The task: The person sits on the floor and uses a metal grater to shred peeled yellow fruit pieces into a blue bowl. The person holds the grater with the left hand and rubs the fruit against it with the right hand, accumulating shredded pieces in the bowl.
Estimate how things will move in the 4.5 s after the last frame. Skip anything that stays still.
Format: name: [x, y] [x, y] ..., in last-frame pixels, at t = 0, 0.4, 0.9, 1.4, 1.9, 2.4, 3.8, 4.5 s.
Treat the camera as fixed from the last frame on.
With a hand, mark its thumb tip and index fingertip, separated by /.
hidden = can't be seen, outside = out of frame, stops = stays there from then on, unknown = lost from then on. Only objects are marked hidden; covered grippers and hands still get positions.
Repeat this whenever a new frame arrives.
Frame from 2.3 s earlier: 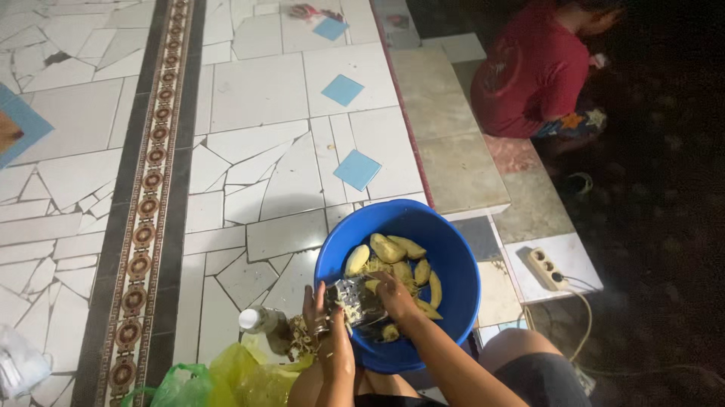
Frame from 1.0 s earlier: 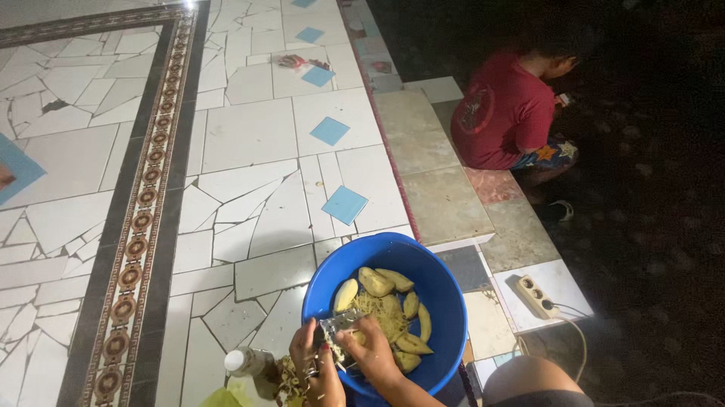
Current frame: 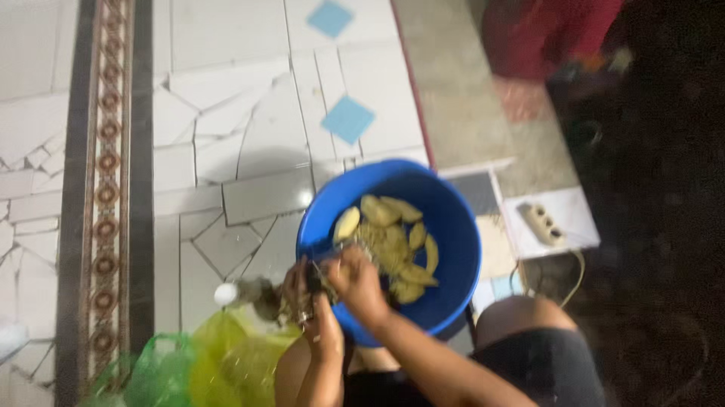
metal box grater: [331, 269] [355, 263] [345, 277] [343, 278] [342, 281] [356, 271] [348, 279] [348, 268]
peeled yellow fruit piece: [346, 270] [341, 277] [354, 263] [366, 251] hidden hidden hidden hidden
left hand: [317, 288]/[304, 261] [322, 290]/[306, 269] [329, 301]/[314, 269] [330, 301]/[314, 270] [333, 302]/[314, 267] [333, 302]/[315, 268] [336, 299]/[319, 266] [328, 302]/[309, 268]
right hand: [339, 271]/[341, 268] [330, 286]/[338, 283] [366, 254]/[364, 253] [360, 246]/[369, 251] [351, 249]/[352, 259] [335, 262]/[341, 265] [360, 260]/[362, 263] [350, 283]/[351, 283]

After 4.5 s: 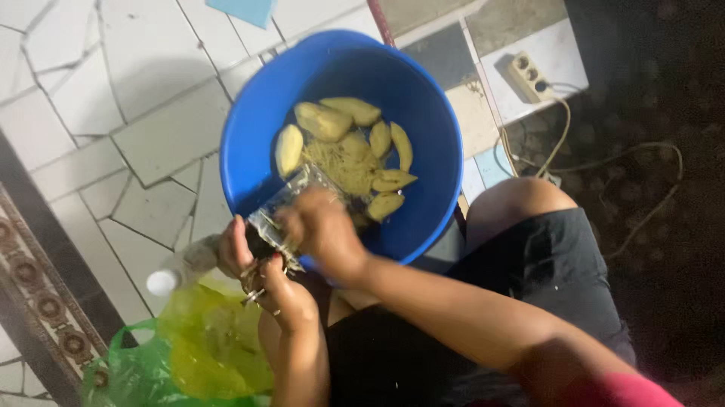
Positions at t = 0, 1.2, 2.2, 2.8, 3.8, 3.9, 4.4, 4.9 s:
metal box grater: [289, 213] [295, 196] [283, 236] [275, 243] [292, 225] [293, 224] [309, 216] [299, 231]
peeled yellow fruit piece: hidden hidden hidden [343, 194] [319, 206] [316, 211] [326, 205] hidden
left hand: [273, 261]/[238, 226] [276, 263]/[241, 226] [274, 259]/[245, 225] [226, 311]/[208, 230] [254, 226]/[219, 206] [256, 225]/[227, 204] [261, 213]/[250, 200] [269, 217]/[259, 195]
right hand: [301, 225]/[303, 224] [270, 220]/[270, 218] [299, 173]/[306, 177] [355, 186]/[339, 186] [338, 217]/[318, 193] [331, 221]/[315, 197] [323, 216]/[319, 196] [305, 204]/[312, 202]

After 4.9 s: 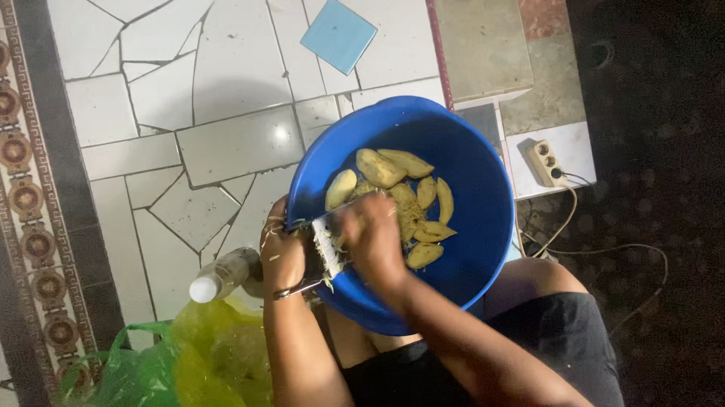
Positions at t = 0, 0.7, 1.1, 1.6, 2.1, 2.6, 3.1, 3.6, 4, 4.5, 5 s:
metal box grater: [333, 239] [362, 223] [335, 232] [345, 228] [351, 227] [356, 226] [351, 225] [354, 223] [349, 223] [345, 226] [349, 235]
peeled yellow fruit piece: hidden hidden hidden [371, 231] [379, 224] [381, 219] [367, 229] [342, 256] [341, 251] [334, 244] [381, 226]
right hand: [352, 214]/[359, 214] [348, 227]/[348, 222] [354, 216]/[358, 218] [372, 242]/[375, 203] [383, 215]/[395, 196] [383, 214]/[395, 201] [376, 228]/[384, 213] [358, 246]/[360, 233] [353, 240]/[359, 231] [353, 243]/[361, 244] [376, 224]/[387, 213]

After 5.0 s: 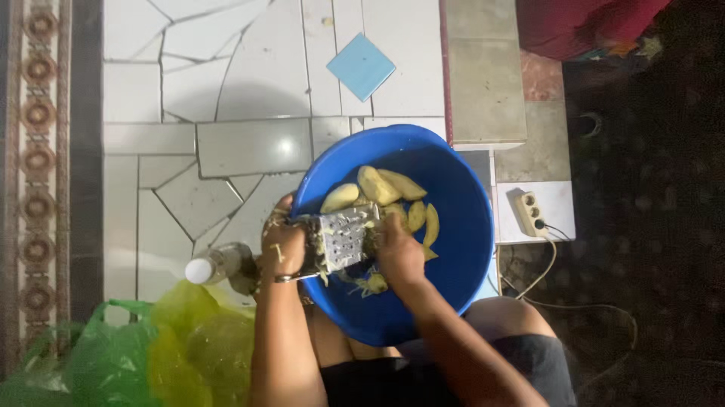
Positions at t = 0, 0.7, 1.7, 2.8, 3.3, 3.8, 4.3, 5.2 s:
metal box grater: [343, 237] [295, 227] [313, 192] [309, 185] [309, 187] [311, 203] [316, 240] [364, 278]
peeled yellow fruit piece: [377, 232] [445, 244] hidden [401, 266] stops
left hand: [303, 209]/[301, 188] [246, 216]/[238, 205] [259, 223]/[254, 206] [257, 214]/[250, 200] [260, 214]/[253, 203] [262, 209]/[255, 199] [278, 210]/[264, 200] [299, 287]/[284, 267]
right hand: [369, 232]/[381, 224] [451, 215]/[433, 219] [365, 242]/[364, 210] [409, 209]/[412, 199] [416, 204]/[421, 193] [395, 195]/[403, 192] [437, 208]/[425, 203] [403, 289]/[388, 280]

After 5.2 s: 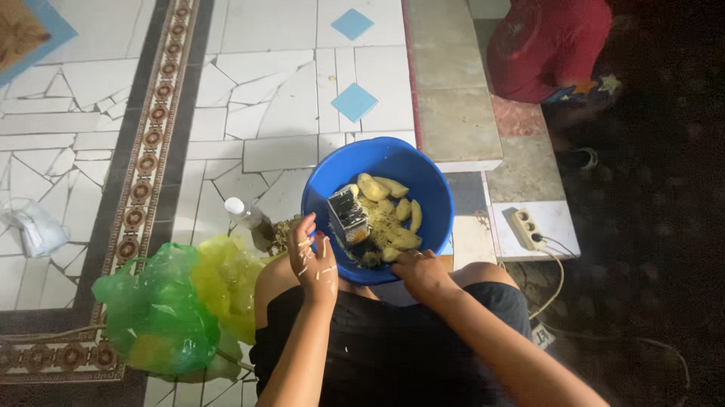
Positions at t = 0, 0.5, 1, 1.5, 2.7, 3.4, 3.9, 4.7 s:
metal box grater: [349, 216] [349, 216] [349, 216] [377, 220] [372, 243] [370, 241] [366, 249] [360, 244]
peeled yellow fruit piece: [392, 253] [392, 253] [392, 253] [408, 268] hidden hidden hidden [376, 232]
left hand: [321, 236]/[312, 216] [323, 239]/[327, 236] [331, 214]/[340, 207] [385, 230]/[383, 200] [380, 269]/[356, 223] [377, 267]/[351, 224] [375, 272]/[350, 228] [370, 263]/[344, 223]
right hand: [407, 277]/[395, 270] [406, 276]/[396, 265] [427, 242]/[423, 233] [420, 278]/[416, 260] [371, 235]/[374, 232] [375, 228]/[379, 227] [370, 227]/[372, 231] [375, 241]/[372, 226]

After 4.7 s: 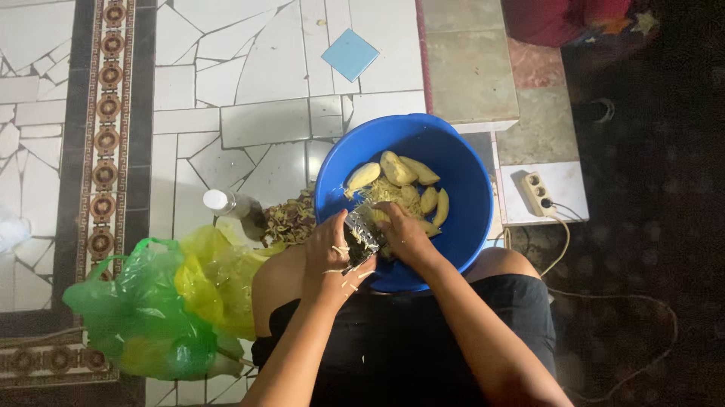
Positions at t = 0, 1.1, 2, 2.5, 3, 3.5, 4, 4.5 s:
peeled yellow fruit piece: [379, 216] [362, 213] [373, 217] [373, 218] [379, 216] [386, 215] [386, 215] [383, 208]

